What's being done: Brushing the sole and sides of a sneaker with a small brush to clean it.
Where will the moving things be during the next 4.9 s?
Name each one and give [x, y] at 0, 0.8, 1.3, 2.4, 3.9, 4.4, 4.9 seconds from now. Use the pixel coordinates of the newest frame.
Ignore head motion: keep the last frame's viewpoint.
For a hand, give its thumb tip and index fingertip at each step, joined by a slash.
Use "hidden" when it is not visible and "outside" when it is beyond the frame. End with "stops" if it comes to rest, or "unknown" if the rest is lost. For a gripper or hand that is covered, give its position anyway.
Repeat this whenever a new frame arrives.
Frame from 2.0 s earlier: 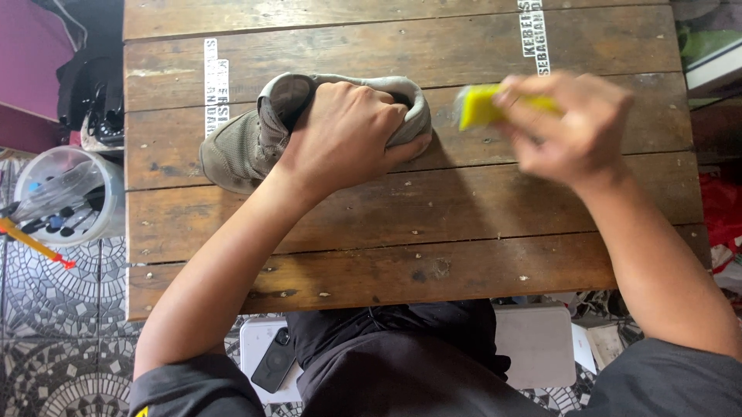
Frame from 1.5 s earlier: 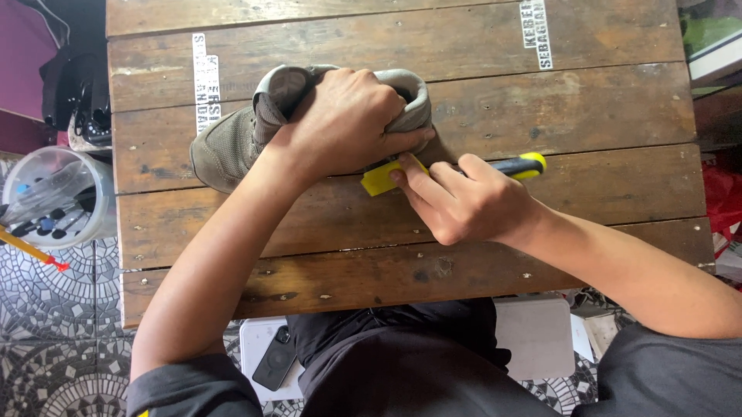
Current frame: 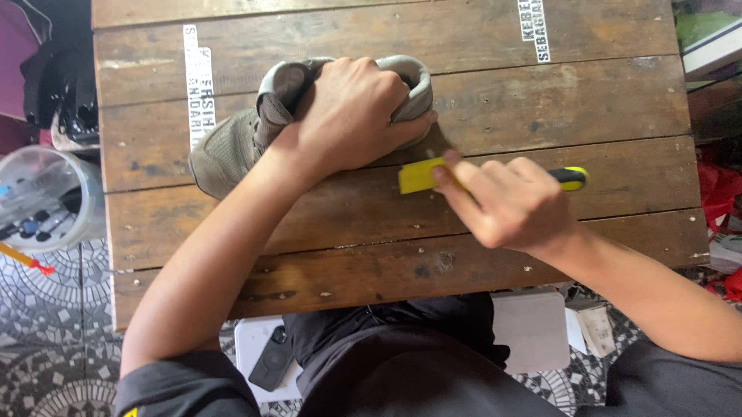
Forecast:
grey New Balance sneaker: [299, 120] [296, 118] [294, 115] [319, 115] [264, 103] [291, 89] [295, 103]
yellow scrub brush with black grip: [481, 177] [465, 177] [431, 176] [506, 101] [461, 113] [474, 143] [452, 163]
left hand: [431, 116]/[374, 118] [429, 127]/[369, 125] [424, 131]/[361, 125] [407, 206]/[351, 205] [402, 89]/[361, 108] [359, 68]/[297, 142] [383, 81]/[317, 146]
right hand: [443, 168]/[444, 158] [427, 175]/[423, 171] [400, 175]/[397, 169] [489, 112]/[508, 59] [430, 127]/[450, 94] [441, 159]/[462, 103] [419, 172]/[441, 122]

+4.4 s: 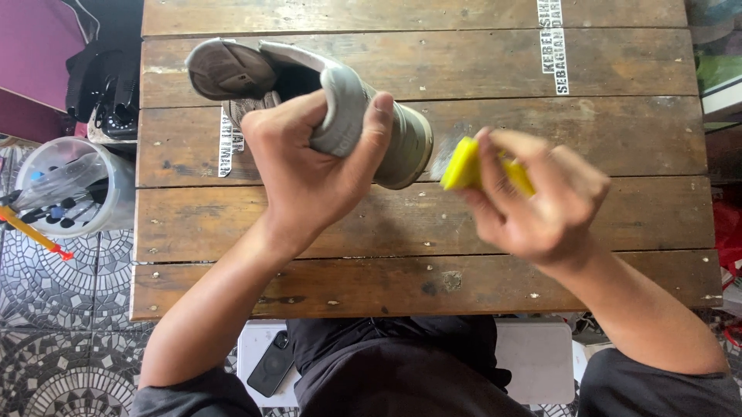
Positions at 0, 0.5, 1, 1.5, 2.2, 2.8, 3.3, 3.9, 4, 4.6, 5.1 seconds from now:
grey New Balance sneaker: [322, 110] [325, 121] [323, 115] [312, 113] [320, 117] [327, 115] [354, 116] [384, 135] [381, 134] [392, 159] [373, 140]
yellow scrub brush with black grip: [487, 169] [465, 186] [466, 202] [470, 176] [464, 193] [469, 180] [476, 171] [489, 127] [488, 126] [501, 113] [497, 114]
left hand: [385, 95]/[323, 158] [406, 107]/[340, 161] [399, 94]/[336, 154] [391, 86]/[332, 155] [392, 92]/[324, 159] [402, 105]/[336, 163] [415, 139]/[337, 176] [416, 178]/[339, 189] [414, 177]/[337, 187] [359, 213]/[318, 203] [342, 212]/[324, 109]
right hand: [455, 182]/[479, 131] [433, 192]/[457, 147] [434, 182]/[465, 158] [431, 181]/[452, 150] [432, 194]/[460, 153] [441, 168]/[467, 152] [450, 195]/[460, 143] [469, 142]/[488, 96] [469, 141]/[487, 97] [484, 125]/[499, 84] [478, 129]/[491, 86]

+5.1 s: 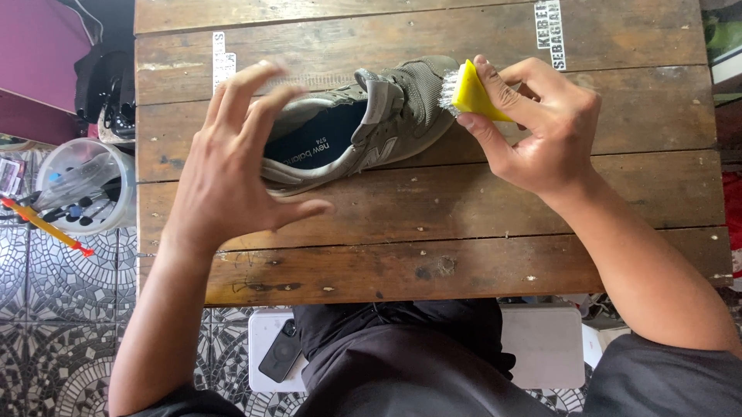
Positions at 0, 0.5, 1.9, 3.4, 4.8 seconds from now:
grey New Balance sneaker: [354, 125] [365, 100] [370, 102] [380, 109] [379, 121]
yellow scrub brush with black grip: [480, 94] [493, 87] [491, 85] [487, 79] [440, 121]
left hand: [327, 199]/[301, 96] [336, 135]/[306, 79] [340, 135]/[313, 83] [350, 158]/[322, 99] [355, 168]/[331, 101]
right hand: [462, 110]/[473, 65] [475, 101]/[490, 54] [465, 98]/[488, 50] [463, 93]/[480, 46] [419, 127]/[438, 100]

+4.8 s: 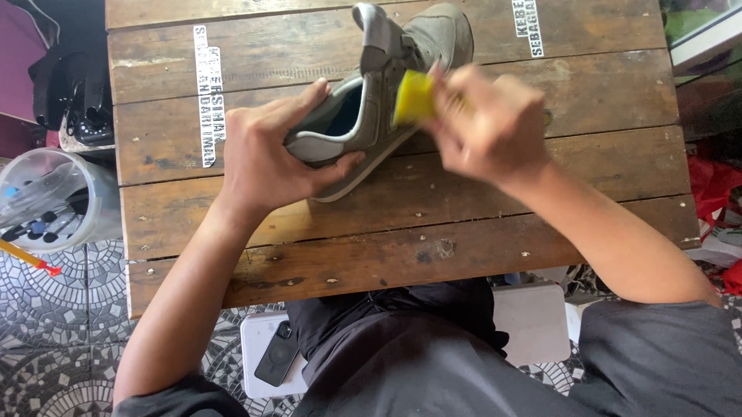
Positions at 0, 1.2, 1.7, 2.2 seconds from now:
grey New Balance sneaker: [380, 104] [369, 85] [362, 79] [359, 78]
yellow scrub brush with black grip: [438, 103] [423, 140] [534, 25] [530, 34]
left hand: [356, 153]/[331, 85] [338, 128]/[308, 72] [322, 114]/[307, 65] [318, 108]/[308, 63]
right hand: [419, 109]/[436, 83] [387, 138]/[391, 103] [512, 34]/[539, 15] [508, 44]/[528, 20]

